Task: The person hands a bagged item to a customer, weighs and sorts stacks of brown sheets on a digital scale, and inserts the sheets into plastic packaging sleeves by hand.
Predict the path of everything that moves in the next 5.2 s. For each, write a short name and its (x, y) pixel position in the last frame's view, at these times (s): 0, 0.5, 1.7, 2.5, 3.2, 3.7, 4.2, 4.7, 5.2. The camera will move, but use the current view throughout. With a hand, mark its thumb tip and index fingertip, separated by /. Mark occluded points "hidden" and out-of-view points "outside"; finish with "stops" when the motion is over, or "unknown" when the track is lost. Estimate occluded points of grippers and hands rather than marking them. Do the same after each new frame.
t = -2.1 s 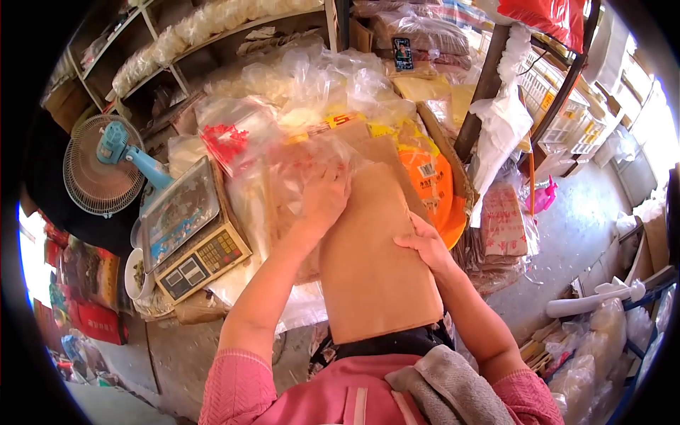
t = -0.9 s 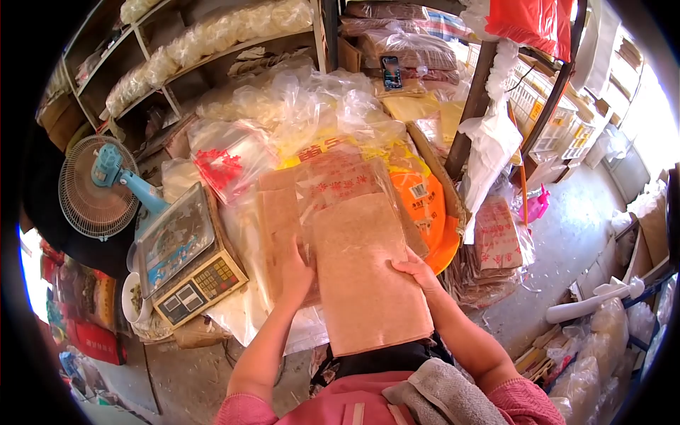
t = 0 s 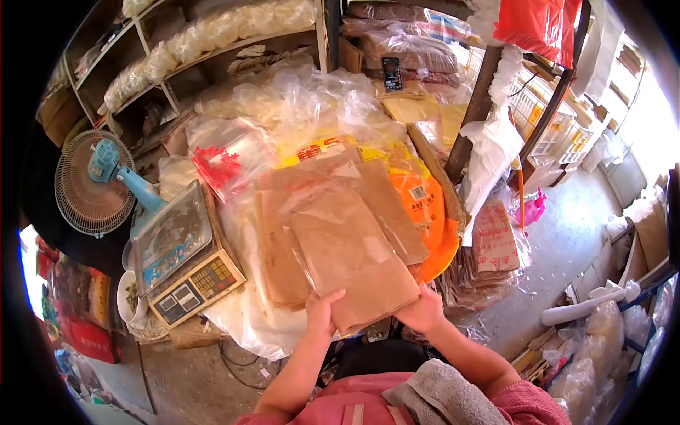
folded stack of brown sheets: (352, 260) (356, 255) (367, 230) (343, 206) (325, 214) (304, 223) stops
clear plastic sleeve with red print: (342, 239) (342, 236) (364, 243) (346, 213) (328, 220) (304, 229) stops
stack of brown sheets: (285, 242) (285, 242) (295, 249) (228, 175) (237, 184) (351, 260) (379, 257) (396, 278) (453, 297)
left hand: (343, 290)/(337, 279) (328, 284)/(341, 280) (275, 229)/(260, 225) (189, 155)/(185, 145) (165, 190)/(161, 186) (337, 245)/(322, 214) (378, 294)/(360, 228) (374, 282)/(365, 260) (337, 319)/(340, 277)
right hand: (418, 286)/(396, 272) (391, 299)/(385, 290) (396, 270)/(398, 252) (356, 257)/(347, 236) (413, 196)/(400, 166) (355, 252)/(348, 209) (370, 243)/(378, 209) (420, 230)/(411, 217) (485, 261)/(469, 239)

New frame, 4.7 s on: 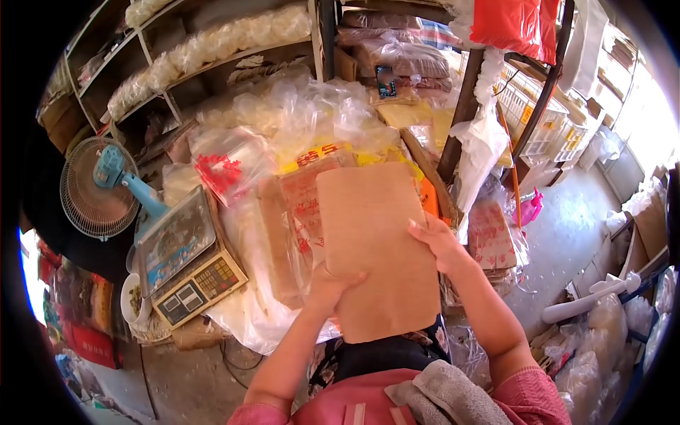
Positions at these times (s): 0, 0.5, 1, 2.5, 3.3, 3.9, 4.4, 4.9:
clear plastic sleeve with red print: (305, 216) (305, 216) (305, 216) (326, 202) (343, 225) (340, 240) (335, 221) (331, 201)
stack of brown sheets: (377, 250) (452, 281) (389, 346) (360, 294) (363, 293) (350, 259) (340, 227) (335, 210)
left hand: (368, 273)/(360, 254) (335, 315)/(338, 273) (321, 267)/(321, 264) (352, 215)/(351, 213) (360, 281)/(358, 263) (349, 300)/(340, 293) (360, 279)/(363, 272) (381, 272)/(385, 264)
right hand: (410, 223)/(402, 213) (476, 253)/(461, 234) (382, 320)/(364, 314) (374, 278)/(379, 249) (378, 254)/(370, 252) (394, 308)/(381, 300) (369, 282)/(365, 276) (353, 252)/(346, 250)

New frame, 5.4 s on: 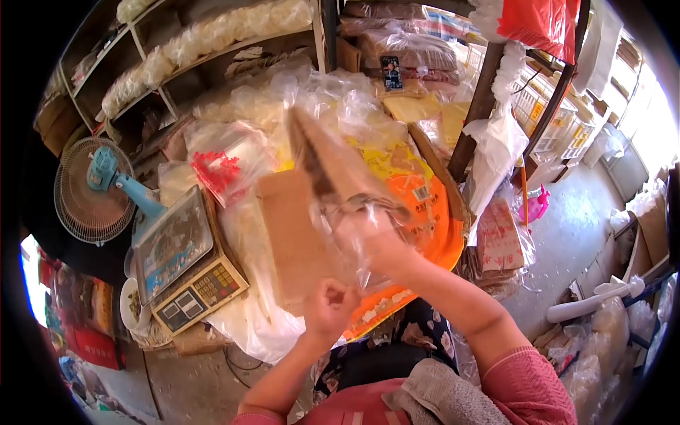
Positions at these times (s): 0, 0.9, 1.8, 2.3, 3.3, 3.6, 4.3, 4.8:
folded stack of brown sheets: (342, 181) (338, 227) (340, 220) (343, 227) (343, 224) (345, 218) (342, 217) (346, 229)
clear plastic sleeve with red print: (345, 191) (344, 237) (344, 230) (345, 234) (342, 225) (344, 223) (338, 224) (343, 231)
left hand: (356, 287)/(351, 287) (316, 315)/(318, 328) (312, 309)/(321, 317) (294, 303)/(288, 291) (303, 269)/(309, 285) (306, 270)/(311, 282) (307, 269)/(306, 276) (313, 278)/(317, 287)
right hand: (347, 242)/(337, 227) (378, 296)/(382, 289) (321, 329)/(324, 321) (510, 317)/(513, 314) (400, 246)/(402, 256) (399, 241)/(404, 232) (379, 243)/(385, 216) (380, 236)/(393, 215)

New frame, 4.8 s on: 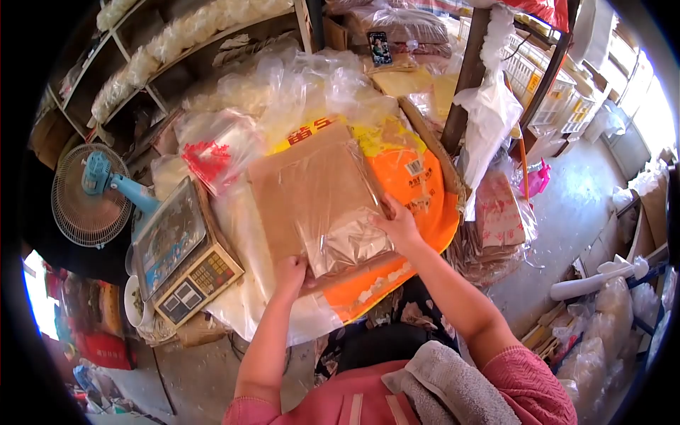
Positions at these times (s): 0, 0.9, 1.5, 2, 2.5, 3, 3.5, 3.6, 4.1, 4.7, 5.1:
folded stack of brown sheets: (333, 207) (539, 180) hidden hidden hidden hidden hidden hidden hidden hidden hidden
clear plastic sleeve with red print: (334, 210) (539, 180) (503, 202) (502, 201) (491, 215) stops
stack of brown sheets: hidden hidden (503, 203) (502, 202) (492, 215) stops
stack of brown sheets: (276, 218) (276, 218) (276, 218) (276, 218) (326, 211) (318, 212) (309, 208) (309, 207) (313, 207) (321, 179) (310, 140)
left hand: (305, 260)/(310, 269) (413, 304)/(414, 305) (378, 311)/(380, 309) (361, 296)/(360, 292) (285, 273)/(273, 276) (278, 264)/(277, 266) (290, 268)/(274, 241) (291, 269)/(274, 242) (288, 265)/(270, 245) (318, 242)/(300, 221) (281, 219)/(291, 208)
right hand: (370, 213)/(383, 192) (545, 223)/(547, 202) (493, 223)/(496, 213) (486, 229)/(495, 207) (409, 242)/(399, 228) (307, 289)/(296, 255) (300, 268)/(296, 241) (302, 264)/(299, 240) (292, 263)/(292, 249) (328, 153)/(342, 154) (349, 166)/(334, 144)

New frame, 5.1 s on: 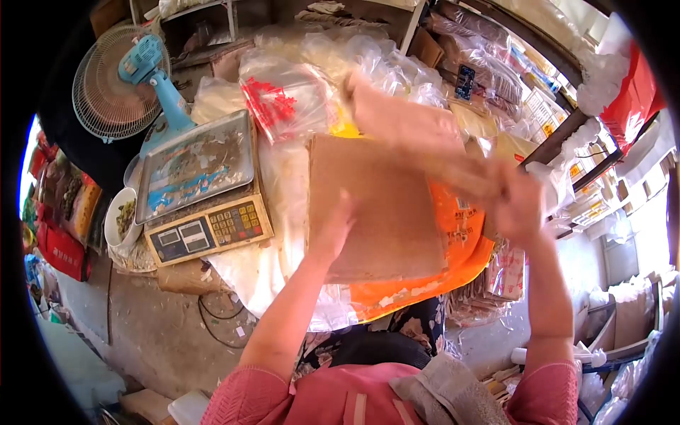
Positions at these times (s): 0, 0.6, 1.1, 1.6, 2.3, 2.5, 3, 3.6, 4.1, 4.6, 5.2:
stack of brown sheets: (425, 143) (203, 130) (204, 174) (202, 175) (345, 189) (375, 204) (400, 200) (398, 194) (432, 156) (486, 122) (404, 199)
stack of brown sheets: hidden hidden hidden hidden hidden hidden hidden (353, 226) (355, 209) (379, 210) (331, 201)
left hand: (351, 200)/(354, 193) (172, 163)/(157, 147) (173, 264)/(172, 258) (182, 268)/(181, 263) (270, 249)/(255, 218) (321, 254)/(308, 222) (376, 242)/(345, 196) (356, 235)/(341, 199) (315, 263)/(303, 235) (317, 267)/(304, 238) (311, 196)/(336, 194)
right hand: (482, 192)/(480, 168) (331, 162)/(292, 144) (296, 174)/(283, 161) (284, 169)/(280, 177) (431, 207)/(425, 194) (440, 225)/(448, 211) (368, 249)/(371, 206) (385, 211)/(382, 203) (475, 137)/(471, 130) (533, 76)/(529, 72) (385, 262)/(367, 241)

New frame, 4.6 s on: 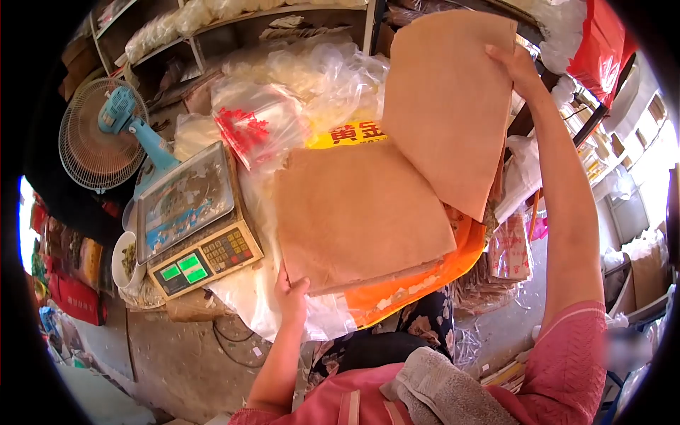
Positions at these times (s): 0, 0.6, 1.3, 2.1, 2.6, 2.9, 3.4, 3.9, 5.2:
stack of brown sheets: (448, 106) (370, 201) (364, 195) (383, 171) (385, 209) (383, 220) stops
stack of brown sheets: (359, 216) (308, 216) (308, 216) (308, 216) (308, 216) (308, 216) (308, 216) (308, 216) hidden
clear plastic sleeve with red print: hidden hidden hidden (261, 123) (261, 123) (261, 123) (262, 118) (297, 89) (379, 269)
left hand: (306, 281)/(290, 254) (282, 215)/(309, 208) (270, 228)/(260, 211) (405, 241)/(384, 194) (360, 204)/(348, 191) (280, 142)/(275, 143) (238, 127)/(236, 126) (263, 82)/(270, 73) (419, 341)/(427, 321)
right hand: (488, 47)/(484, 43) (367, 266)/(345, 249) (463, 176)/(461, 163) (388, 191)/(400, 173) (409, 171)/(402, 158) (402, 190)/(400, 180) (402, 190)/(402, 178) (420, 168)/(428, 151) (421, 260)/(416, 259)

